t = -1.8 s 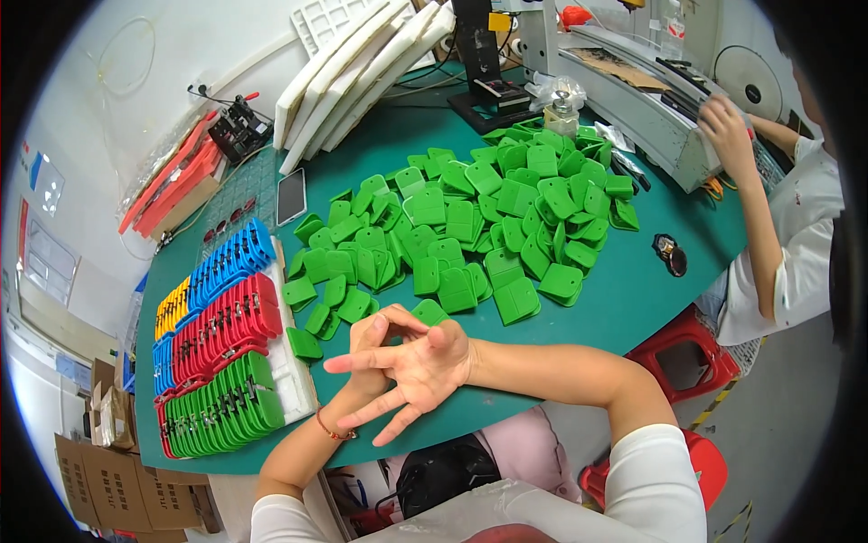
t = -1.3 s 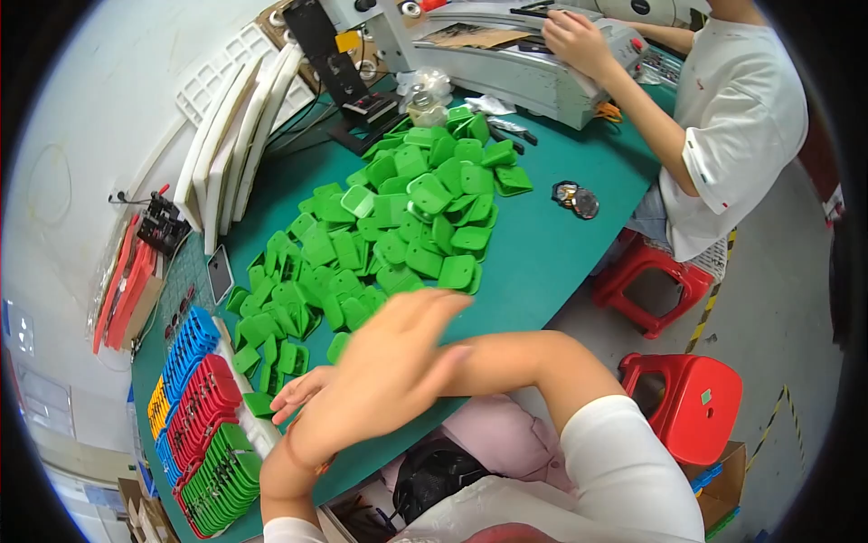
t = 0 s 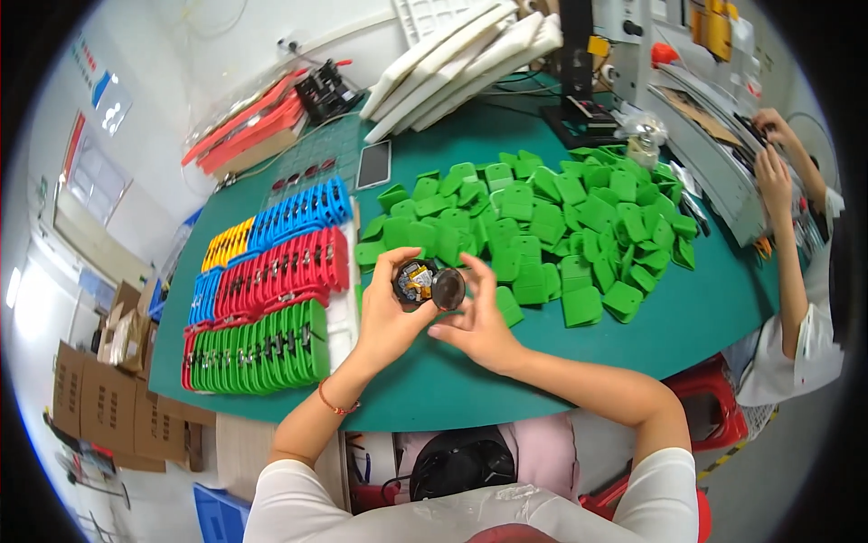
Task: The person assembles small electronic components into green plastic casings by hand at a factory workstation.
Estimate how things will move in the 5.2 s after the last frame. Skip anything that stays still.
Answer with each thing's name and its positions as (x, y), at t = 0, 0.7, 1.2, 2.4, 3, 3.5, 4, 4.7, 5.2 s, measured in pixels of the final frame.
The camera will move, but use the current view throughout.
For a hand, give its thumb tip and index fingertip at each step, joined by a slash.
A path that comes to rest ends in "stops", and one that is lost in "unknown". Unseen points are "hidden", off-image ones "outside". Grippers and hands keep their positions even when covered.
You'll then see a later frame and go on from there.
black round watch case: (425, 284) (426, 295) (433, 301) (434, 306) (433, 307) (440, 313) (444, 325) stops
left hand: (441, 302)/(416, 252) (421, 309)/(427, 274) (416, 303)/(434, 277) (427, 314)/(439, 282) (433, 323)/(440, 285) (439, 333)/(439, 308) (438, 343)/(441, 320) stops
right hand: (432, 329)/(459, 259) (457, 322)/(446, 278) (454, 325)/(443, 283) (455, 328)/(443, 291) (454, 330)/(442, 294) (447, 338)/(452, 293) (445, 340)/(452, 313) (446, 345)/(452, 318) (444, 355)/(453, 325)

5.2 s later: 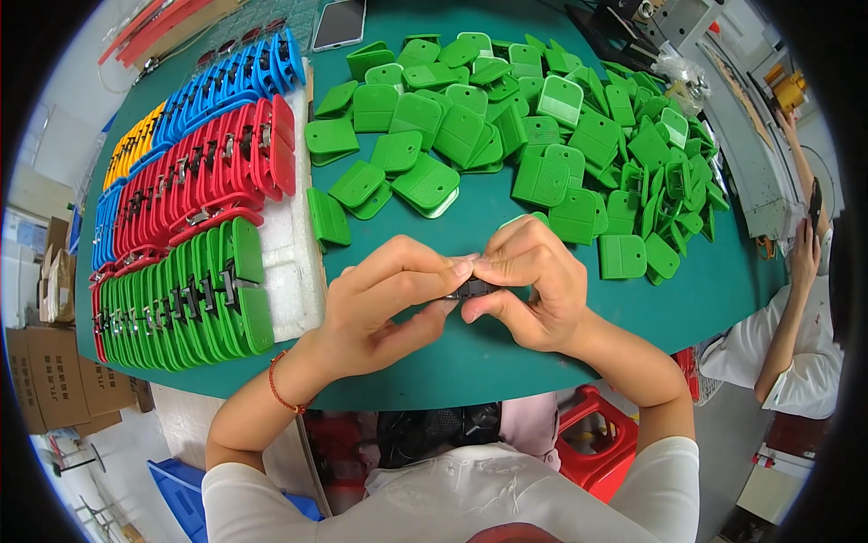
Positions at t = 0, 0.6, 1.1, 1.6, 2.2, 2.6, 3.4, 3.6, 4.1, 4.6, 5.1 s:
black round watch case: (472, 289) (471, 287) (448, 258) (448, 273) (451, 288) (414, 226) (379, 195) (408, 215) (396, 213) (446, 237) (429, 221)
green plastic clip: (513, 260) (513, 260) (513, 260) (513, 260) (513, 260) (500, 248) (472, 226) (462, 233) (412, 262) (424, 275) (399, 251)
left hand: (438, 302)/(466, 273) (438, 297)/(464, 270) (446, 282)/(456, 244) (452, 295)/(443, 256) (450, 300)/(441, 271) (405, 230)/(393, 190) (365, 202)/(362, 174) (392, 218)/(388, 190) (389, 211)/(397, 169) (452, 265)/(443, 216) (440, 254)/(418, 208)
right hand: (456, 316)/(479, 274) (456, 316)/(476, 274) (465, 293)/(492, 217) (459, 290)/(467, 255) (462, 300)/(464, 272) (474, 235)/(474, 207) (482, 249)/(501, 229) (477, 256)/(495, 238) (526, 167)/(557, 135) (512, 174)/(526, 145) (500, 196)/(512, 146)

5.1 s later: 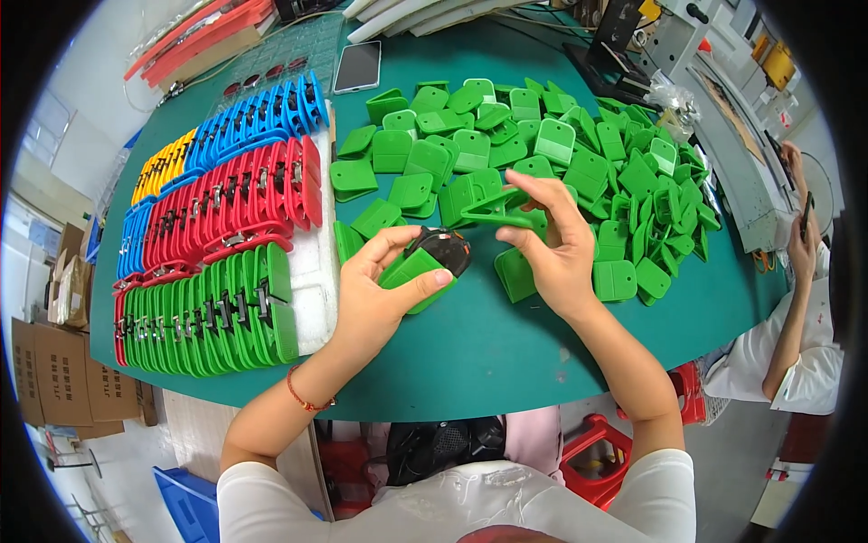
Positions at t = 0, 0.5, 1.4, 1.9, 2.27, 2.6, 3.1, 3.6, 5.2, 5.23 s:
black round watch case: (439, 252) (444, 258) hidden hidden (290, 291) stops
green plastic clip: (414, 278) (423, 279) hidden hidden (296, 324) stops
green plastic clip: (496, 210) (482, 251) hidden hidden (287, 257) stops
left hand: (449, 281)/(430, 241) (457, 291)/(443, 247) (294, 279)/(263, 241) (314, 272)/(289, 229) (432, 296)/(410, 234) (431, 206)/(417, 161) (395, 77)/(371, 42) (385, 65)/(361, 37) (676, 361)/(699, 289) (678, 353)/(699, 283)
right hand: (500, 231)/(510, 187) (489, 253)/(490, 221) (480, 267)/(474, 220) (477, 272)/(470, 228) (472, 278)/(464, 234) (459, 292)/(446, 259) (446, 316)/(423, 298) (443, 311)/(421, 295) (439, 254)/(444, 219) (437, 255)/(440, 220)

